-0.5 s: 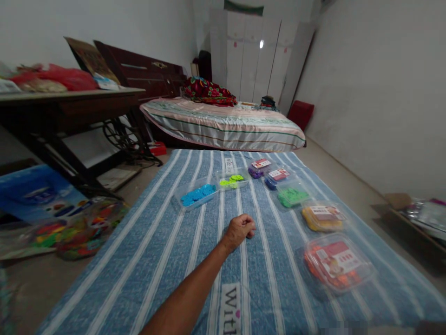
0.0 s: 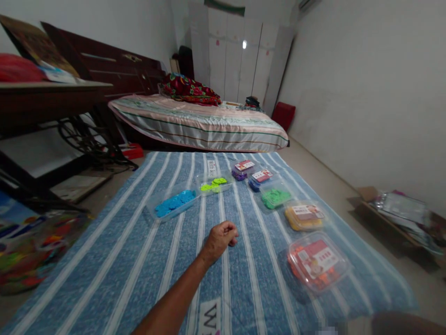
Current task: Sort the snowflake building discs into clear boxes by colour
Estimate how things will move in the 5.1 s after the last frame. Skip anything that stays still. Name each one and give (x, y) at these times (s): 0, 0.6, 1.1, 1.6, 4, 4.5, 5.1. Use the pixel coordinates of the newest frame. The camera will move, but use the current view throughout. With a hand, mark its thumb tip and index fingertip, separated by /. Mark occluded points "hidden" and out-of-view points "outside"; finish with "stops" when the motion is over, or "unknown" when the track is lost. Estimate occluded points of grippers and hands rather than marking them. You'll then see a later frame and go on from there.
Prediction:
long clear plastic box (light blue discs): (174, 204) (174, 204) (174, 204) (174, 204) (246, 211) (247, 205) (247, 205)
clear plastic box (lime discs): (213, 185) (213, 185) (213, 185) (213, 185) (213, 185) (212, 185) (234, 188)
clear plastic box of orange discs: (315, 265) (315, 265) (312, 262) (309, 262) (315, 250) stops
light blue snowflake discs: (175, 203) (175, 203) (175, 203) (175, 203) (247, 209) (249, 204) (249, 204)
lime snowflake discs: (214, 184) (214, 184) (214, 184) (214, 184) (214, 184) (213, 184) (235, 187)
left hand: (238, 231)/(237, 234) (238, 230)/(237, 231) (281, 261)/(276, 257) (302, 260)/(293, 256) (226, 201)/(223, 209) (202, 190)/(203, 191) (221, 189)/(221, 193)

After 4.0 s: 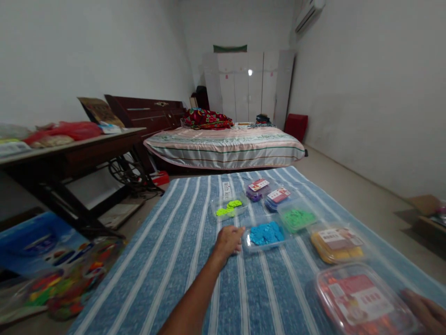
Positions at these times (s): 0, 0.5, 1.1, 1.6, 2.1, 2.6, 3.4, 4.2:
clear plastic box (lime discs): (229, 207) (229, 208) (250, 210) stops
large clear lid with red label: (364, 300) (364, 300) (364, 300) (364, 300) (364, 300) (355, 288) (351, 239) (340, 234)
lime snowflake discs: (229, 207) (230, 207) (251, 209) stops
left hand: (244, 225)/(241, 235) (219, 213)/(220, 215) (238, 212)/(237, 216) (235, 231)/(234, 231) (237, 236)/(235, 231) stops

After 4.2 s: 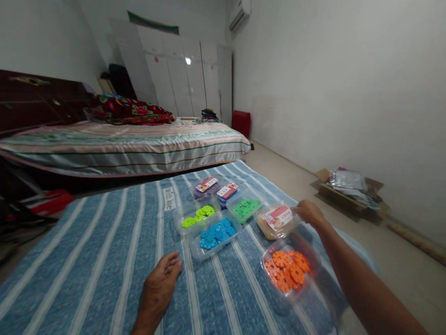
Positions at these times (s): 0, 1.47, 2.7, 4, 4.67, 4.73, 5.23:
large clear lid with red label: (279, 219) (244, 202) (225, 192) (220, 194) (218, 188) (217, 187) (202, 178)
left hand: (182, 260)/(179, 255) (167, 244)/(165, 245) (169, 232)/(171, 236) (172, 232)/(173, 236) stops
right hand: (292, 210)/(298, 216) (255, 192)/(259, 194) (233, 186)/(238, 188) (229, 186)/(237, 188) (230, 180)/(237, 184) (229, 178)/(236, 182) (214, 172)/(218, 174)

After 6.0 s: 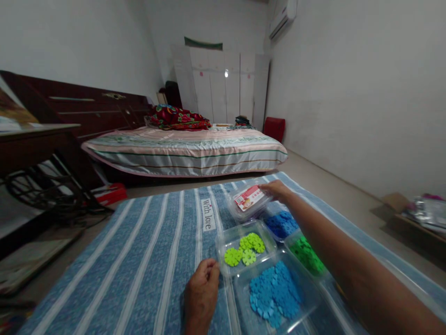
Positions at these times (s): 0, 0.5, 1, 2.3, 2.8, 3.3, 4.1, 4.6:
long clear plastic box (light blue discs): (274, 293) (274, 293) (274, 293) outside hidden hidden outside (173, 230)
large clear lid with red label: (249, 197) (259, 181) hidden (283, 196) stops
light blue snowflake discs: (275, 293) (275, 293) (275, 293) outside hidden hidden outside outside
left hand: (217, 265)/(219, 266) (217, 265)/(219, 266) (217, 265)/(218, 267) (173, 319)/(193, 315) unknown
right hand: (258, 187)/(264, 189) (267, 178)/(272, 179) unknown

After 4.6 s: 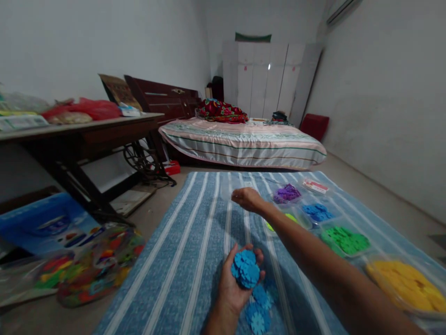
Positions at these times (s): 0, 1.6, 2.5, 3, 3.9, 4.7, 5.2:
clear plastic box (lime discs): (284, 221) (257, 257) (330, 276) (268, 218) (244, 212) stops
clear plastic box (green discs): (344, 241) (344, 241) (344, 241) (344, 241) (357, 236) (291, 269) (254, 262)
light blue snowflake discs: (246, 269) (258, 272) (260, 259) (274, 268) stops
lime snowflake discs: (286, 221) (245, 273) (268, 270) (236, 243) (236, 243) (236, 243) hidden
green snowflake discs: (344, 241) (344, 241) (344, 241) (344, 241) (359, 236) (285, 266) (247, 255)
left hand: (239, 245)/(249, 247) (236, 252)/(247, 244) (259, 240)/(254, 233) unknown
right hand: (234, 199)/(236, 200) (276, 273)/(273, 271) (348, 311)/(343, 315) (275, 230)/(274, 229) (328, 232)/(321, 221) (314, 301)/(306, 295) (300, 270)/(292, 249)

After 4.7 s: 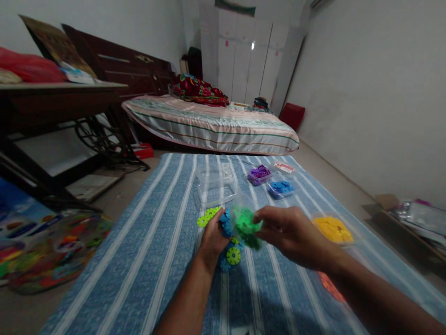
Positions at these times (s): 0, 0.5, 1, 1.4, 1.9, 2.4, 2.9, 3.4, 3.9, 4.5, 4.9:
clear plastic box (green discs): (247, 221) (215, 219) (248, 198) (277, 198) (300, 203) (299, 173) (297, 191) (298, 201) stops
clear plastic box (dark blue discs): (280, 188) (280, 188) (280, 188) (280, 188) (280, 188) (280, 188) (280, 188) (280, 181) (271, 181) (228, 225) (232, 228)
green snowflake discs: (247, 225) (215, 219) (226, 226) (241, 248) stops
dark blue snowflake discs: (280, 187) (280, 187) (280, 187) (280, 187) (280, 187) (280, 187) (280, 187) (280, 181) (269, 182) (228, 230) (231, 230)
right hand: (257, 234)/(253, 232) (247, 213)/(246, 204) (278, 201)/(279, 197) (299, 207)/(300, 202) (317, 211)/(318, 204) (294, 184)/(289, 180) (298, 194)/(298, 194) (271, 189)/(271, 190) (277, 191)/(277, 194) (254, 218)/(256, 225) (258, 215)/(254, 222)

